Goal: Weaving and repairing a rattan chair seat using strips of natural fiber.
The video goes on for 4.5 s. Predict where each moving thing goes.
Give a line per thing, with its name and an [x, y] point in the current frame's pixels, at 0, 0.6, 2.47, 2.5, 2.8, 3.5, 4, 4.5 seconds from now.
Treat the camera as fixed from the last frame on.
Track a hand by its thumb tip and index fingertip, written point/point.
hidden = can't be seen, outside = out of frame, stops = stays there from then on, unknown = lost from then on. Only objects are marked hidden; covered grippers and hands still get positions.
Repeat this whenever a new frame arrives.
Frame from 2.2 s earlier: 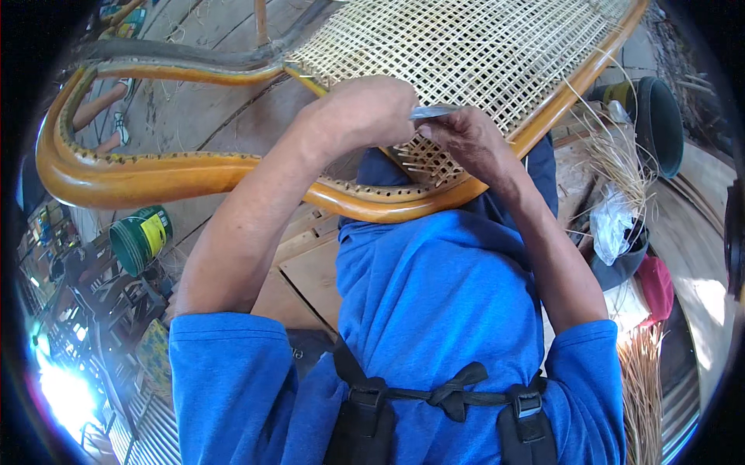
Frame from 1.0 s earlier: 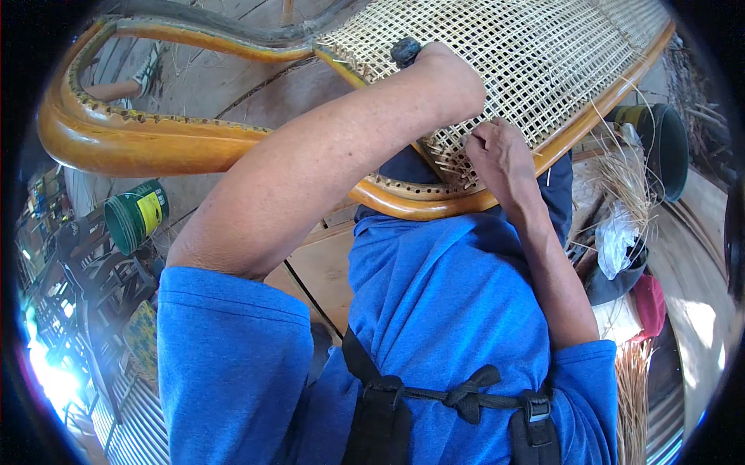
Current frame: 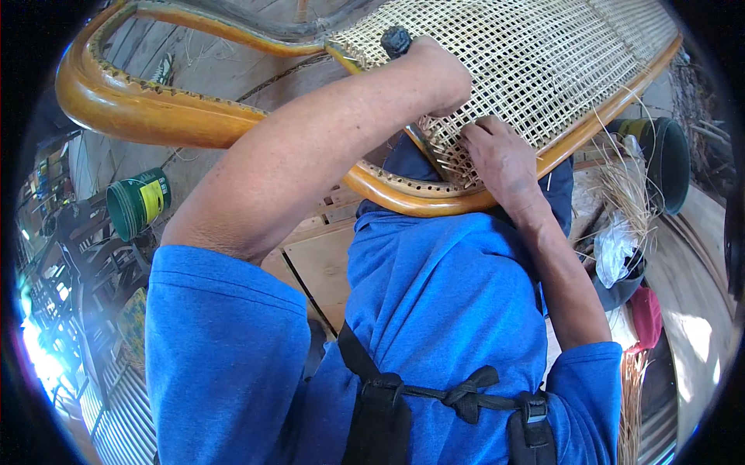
small knife with dark handle: [398, 43] [383, 36] [372, 43] [365, 43] [426, 95] [432, 110] [436, 104] [427, 112]
left hand: [429, 106]/[429, 99] [422, 99]/[418, 92] [417, 102]/[416, 98] [414, 101]/[412, 97] [428, 106]/[403, 100] [421, 125]/[401, 114] [421, 116]/[405, 110] [410, 118]/[397, 114]
right hand: [470, 142]/[470, 135] [457, 106]/[455, 115] [451, 127]/[456, 123] [450, 126]/[456, 123] [511, 121]/[510, 122] [530, 158]/[534, 159] [534, 154]/[531, 157] [534, 155]/[526, 154]

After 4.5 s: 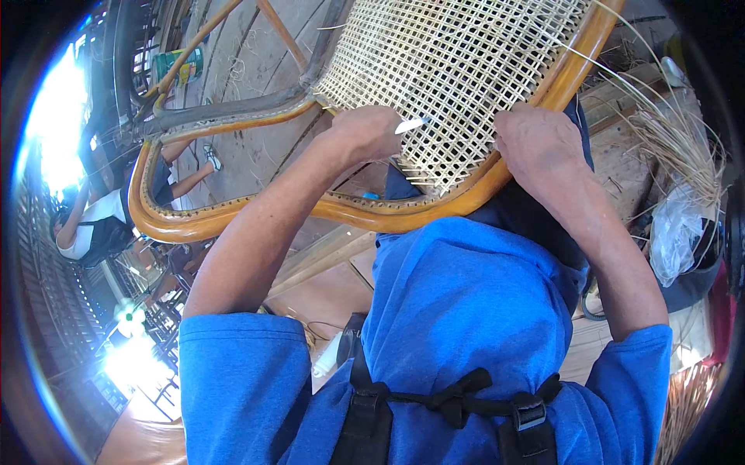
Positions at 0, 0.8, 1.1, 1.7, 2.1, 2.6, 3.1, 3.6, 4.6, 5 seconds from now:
wooden chair with woven rattan seat: [431, 76] [435, 79] [434, 77] [425, 67] [417, 66] [411, 58] [310, 122] [305, 111] [317, 104] [318, 106]
small knife with dark handle: [406, 127] [408, 131] [413, 130] [394, 121] [310, 128] [295, 226] [295, 208] [305, 212] stops
left hand: [388, 142]/[382, 138] [394, 149]/[385, 144] [396, 148]/[387, 144] [381, 138]/[379, 138] [320, 124]/[336, 143] [299, 209]/[303, 220] [305, 191]/[285, 183] [314, 191]/[293, 184] stops
right hand: [514, 137]/[510, 137] [507, 136]/[516, 140] [509, 139]/[514, 142] [412, 134]/[409, 126] [423, 129]/[428, 126] [404, 140]/[423, 132] [357, 56]/[362, 54] [422, 139]/[435, 131] [422, 117]/[431, 118] [411, 136]/[427, 137]

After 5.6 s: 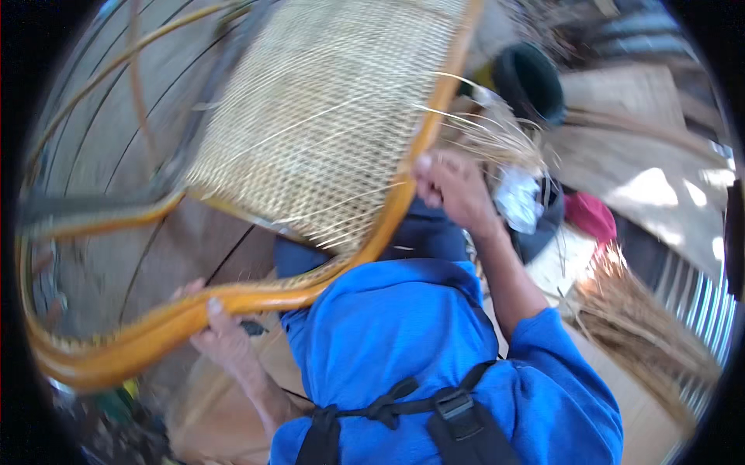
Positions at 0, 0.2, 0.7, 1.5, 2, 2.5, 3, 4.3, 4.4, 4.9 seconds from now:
wooden chair with woven rattan seat: [314, 139] [332, 117] [334, 100] [327, 108] [309, 142] [324, 110] [318, 124] [327, 115] [331, 116] [326, 125]
small knife with dark handle: [248, 328] [248, 319] [241, 325] [238, 327] [255, 286] [291, 214] [229, 212] [242, 196] [241, 200] [288, 173]
left hand: [214, 296]/[186, 282] [209, 287]/[183, 276] [198, 289]/[176, 281] [196, 293]/[176, 283] [208, 327]/[200, 314] [260, 241]/[255, 227] [282, 211]/[281, 206] [294, 209]/[291, 201] [290, 210]/[287, 204] [282, 202]/[278, 203]
right hand: [428, 163]/[426, 181] [508, 231]/[499, 234] [544, 232]/[539, 231] [502, 231]/[498, 224] [404, 196]/[399, 190] [313, 197]/[307, 192] [330, 194]/[327, 193] [332, 190]/[326, 183] [332, 191]/[327, 182] [324, 195]/[322, 193]

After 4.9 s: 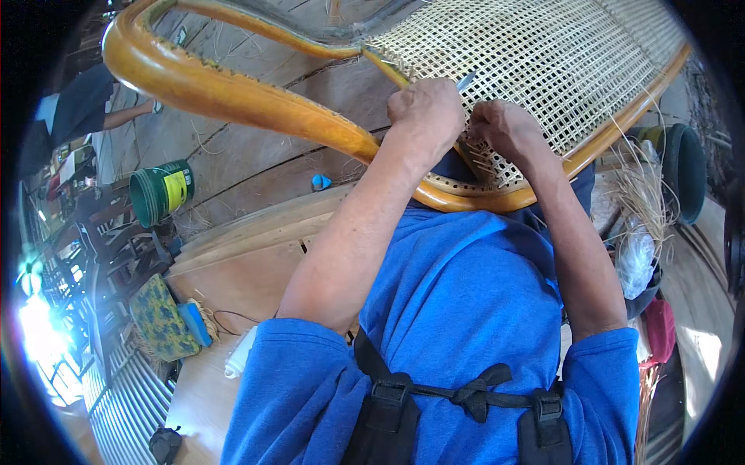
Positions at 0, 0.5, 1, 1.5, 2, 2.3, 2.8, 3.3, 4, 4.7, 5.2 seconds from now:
small knife with dark handle: [462, 85] [450, 105] [451, 106] [451, 79] [496, 158] [490, 160] [492, 158] [505, 162] [505, 174] [514, 180] [525, 179]
left hand: [445, 104]/[437, 106] [441, 125]/[429, 119] [440, 125]/[432, 119] [476, 49]/[475, 74] [456, 116]/[457, 116] [454, 124]/[457, 126] [458, 128]/[461, 130] [454, 122]/[455, 120] [465, 137]/[471, 136] [466, 125]/[477, 123] [457, 142]/[466, 137]
right hand: [479, 127]/[477, 126] [487, 110]/[488, 111] [466, 123]/[482, 114] [505, 84]/[496, 100] [503, 173]/[511, 170] [495, 176]/[506, 169] [499, 174]/[509, 171] [507, 172]/[516, 174] [509, 188]/[522, 187] [517, 191]/[527, 194] [526, 192]/[535, 197]

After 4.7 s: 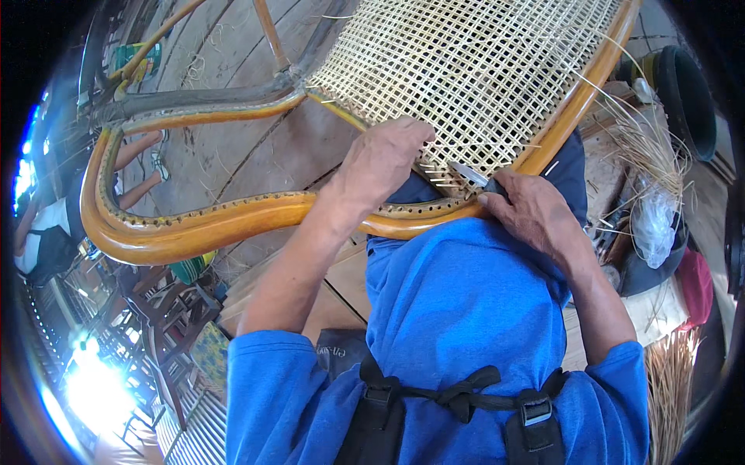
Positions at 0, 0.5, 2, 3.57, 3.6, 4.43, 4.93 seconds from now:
wooden chair with woven rattan seat: [442, 79] [443, 72] [452, 68] outside outside [437, 5] [437, 5]
small knife with dark handle: [487, 184] [496, 181] [449, 116] [494, 222] [494, 223] [306, 324] [140, 295]
long thin rattan strip: hidden hidden hidden [623, 83] [610, 116] [533, 241] outside
left hand: [417, 145]/[428, 138] [411, 167]/[419, 158] [403, 149]/[394, 154] [527, 169]/[532, 166] [527, 162]/[532, 158] [294, 293]/[296, 295] [121, 300]/[128, 304]
right hand: [490, 196]/[505, 193] [497, 196]/[513, 195] [450, 136]/[469, 125] [622, 140]/[624, 135] [615, 149]/[618, 144] [595, 223]/[577, 194] unknown

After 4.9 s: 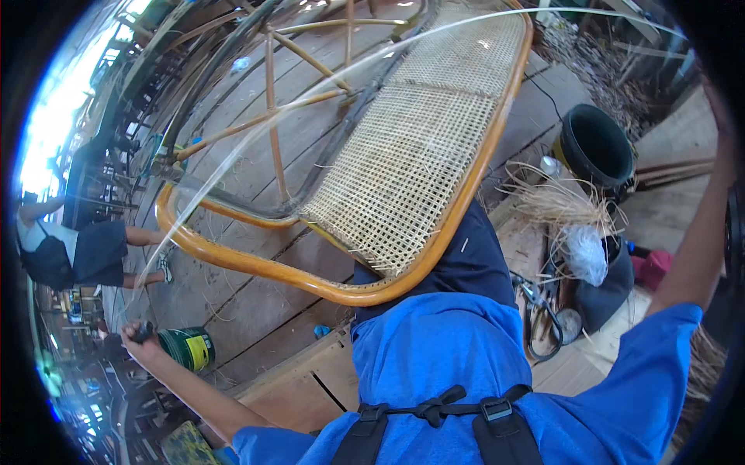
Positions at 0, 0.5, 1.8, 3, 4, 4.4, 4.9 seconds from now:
small knife with dark handle: [142, 332] [468, 180] [396, 264] [300, 277] [358, 289] [382, 293] [357, 302]
long thin rattan strip: [349, 72] hidden [471, 253] [446, 244] [421, 287] [442, 273] [434, 273]
left hand: [123, 326]/[128, 332] [462, 188]/[453, 188] [414, 275]/[411, 281] [315, 287]/[313, 288] [359, 279]/[360, 269] [402, 300]/[395, 303] [374, 307]/[370, 311]

